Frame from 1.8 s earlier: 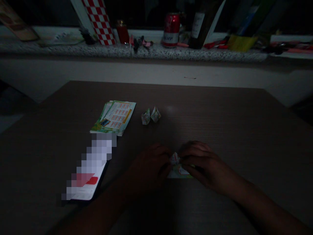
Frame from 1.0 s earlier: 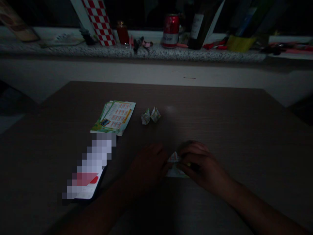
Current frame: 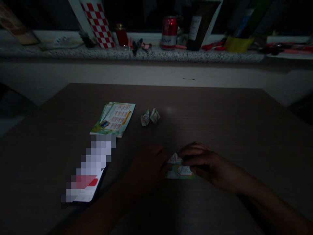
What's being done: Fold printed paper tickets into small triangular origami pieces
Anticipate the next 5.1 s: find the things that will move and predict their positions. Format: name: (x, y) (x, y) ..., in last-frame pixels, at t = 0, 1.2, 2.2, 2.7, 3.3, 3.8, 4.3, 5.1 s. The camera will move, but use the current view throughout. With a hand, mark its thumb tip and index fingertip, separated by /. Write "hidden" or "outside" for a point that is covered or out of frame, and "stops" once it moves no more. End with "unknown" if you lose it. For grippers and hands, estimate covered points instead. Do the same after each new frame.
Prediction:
folded printed paper ticket: (178, 168) (174, 168) (170, 169) (172, 168) (186, 156) (186, 158) (185, 157) (177, 160)
left hand: (169, 164)/(166, 165) (167, 170)/(161, 168) (156, 170)/(151, 168) (161, 168)/(162, 163) (170, 155)/(170, 155) (173, 160)/(172, 163) (172, 159)/(176, 159) (175, 156)/(179, 158)
right hand: (190, 170)/(182, 171) (180, 167)/(179, 167) (180, 167)/(178, 166) (179, 168)/(174, 158) (190, 155)/(195, 144) (189, 156)/(194, 149) (189, 156)/(193, 148) (189, 156)/(186, 152)

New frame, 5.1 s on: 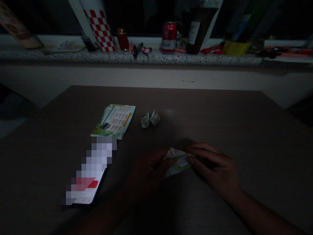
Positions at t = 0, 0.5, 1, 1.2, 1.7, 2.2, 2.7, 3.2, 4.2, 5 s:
folded printed paper ticket: (177, 162) (178, 166) (180, 168) (179, 168) (185, 159) (182, 154) (173, 158) (179, 166) (175, 157) (175, 160)
left hand: (174, 158)/(179, 160) (176, 163)/(181, 160) (177, 163)/(183, 162) (176, 162)/(179, 152) (176, 173)/(182, 158) (171, 162)/(174, 159) (174, 161)/(171, 157) (168, 169)/(171, 152) (174, 170)/(178, 169) (169, 163)/(175, 162)
right hand: (189, 158)/(186, 154) (189, 159)/(189, 170) (190, 162)/(201, 182) (190, 162)/(200, 183) (192, 153)/(196, 176) (199, 151)/(195, 173) (185, 161)/(185, 163) (186, 155)/(180, 147) (184, 172)/(174, 171) (183, 164)/(174, 161)

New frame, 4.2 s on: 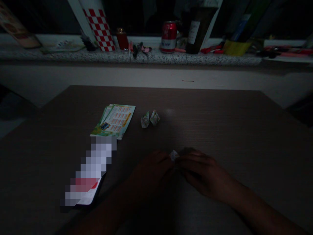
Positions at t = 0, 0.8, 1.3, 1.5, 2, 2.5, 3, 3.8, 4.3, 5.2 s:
folded printed paper ticket: (175, 157) (175, 160) (175, 160) (175, 160) (175, 160) (175, 159) (175, 159) (174, 159) (173, 157) (181, 170)
left hand: (174, 170)/(178, 170) (169, 163)/(175, 162) (168, 162)/(175, 160) (168, 162)/(175, 160) (168, 163)/(175, 162) (166, 164)/(173, 166) (166, 164)/(173, 165) (169, 166)/(173, 168) (171, 166)/(172, 164) (174, 174)/(175, 183)
right hand: (184, 173)/(174, 172) (183, 164)/(174, 161) (182, 163)/(172, 157) (182, 162)/(171, 157) (181, 161)/(173, 160) (183, 163)/(177, 160) (183, 161)/(182, 163) (182, 163)/(182, 164) (184, 164)/(182, 163) (187, 177)/(183, 179)

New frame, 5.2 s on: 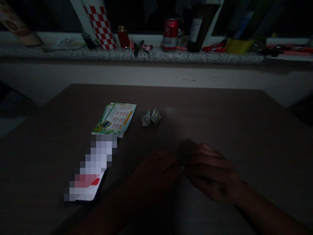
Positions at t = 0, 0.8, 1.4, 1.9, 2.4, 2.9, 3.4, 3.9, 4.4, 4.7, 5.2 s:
folded printed paper ticket: (182, 168) (183, 169) (184, 164) (180, 166) (182, 168) (184, 170) (185, 164) (187, 161) (184, 160) (188, 169) (177, 190)
left hand: (176, 171)/(176, 180) (175, 173)/(176, 175) (170, 170)/(172, 172) (174, 169)/(176, 167) (181, 173)/(180, 176) (176, 170)/(175, 173) (165, 165)/(165, 167) (166, 162)/(162, 162) (169, 164)/(167, 155) (182, 174)/(184, 173) (183, 177)/(182, 184)
right hand: (188, 174)/(184, 176) (192, 175)/(193, 174) (193, 174)/(194, 164) (195, 171)/(192, 173) (192, 177)/(186, 181) (196, 175)/(193, 177) (207, 169)/(205, 169) (209, 165)/(207, 165) (204, 166)/(203, 166) (194, 171)/(193, 173) (186, 172)/(188, 180)

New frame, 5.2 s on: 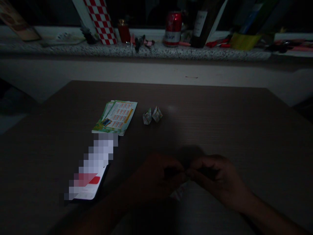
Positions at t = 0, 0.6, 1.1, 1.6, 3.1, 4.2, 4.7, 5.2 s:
folded printed paper ticket: (179, 191) (179, 196) (179, 195) (183, 192) (189, 200) (195, 162) (203, 156) (201, 159)
left hand: (186, 177)/(184, 184) (190, 181)/(188, 184) (190, 179)/(186, 184) (185, 180)/(186, 187) (191, 180)/(190, 190) (184, 164)/(180, 174) (181, 168)/(184, 165) (184, 172)/(183, 174)
right hand: (188, 172)/(191, 180) (192, 182)/(191, 183) (188, 181)/(189, 183) (192, 180)/(192, 182) (197, 178)/(200, 185) (199, 155)/(198, 166) (193, 157)/(196, 174) (190, 160)/(197, 178)

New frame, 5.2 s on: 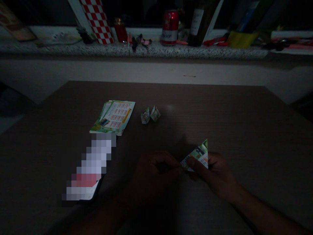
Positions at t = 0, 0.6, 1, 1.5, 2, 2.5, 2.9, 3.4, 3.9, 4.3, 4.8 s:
folded printed paper ticket: (199, 157) (188, 165) (179, 151) (182, 155) (183, 155) (174, 148) (169, 149) (176, 145) (177, 149) (178, 151) (180, 154)
left hand: (182, 171)/(180, 173) (177, 191)/(176, 193) (185, 173)/(185, 181) (185, 174)/(179, 184) (185, 172)/(178, 185) (181, 165)/(175, 177) (180, 161)/(178, 172) (167, 153)/(166, 143) (169, 153)/(168, 149) (170, 154)/(168, 153) (179, 167)/(177, 164)
right hand: (187, 159)/(194, 176) (181, 173)/(192, 186) (190, 168)/(191, 180) (187, 175)/(191, 185) (186, 174)/(189, 178) (180, 179)/(185, 174) (184, 168)/(179, 169) (191, 154)/(193, 164) (185, 157)/(189, 162) (184, 159)/(187, 161) (188, 162)/(181, 153)

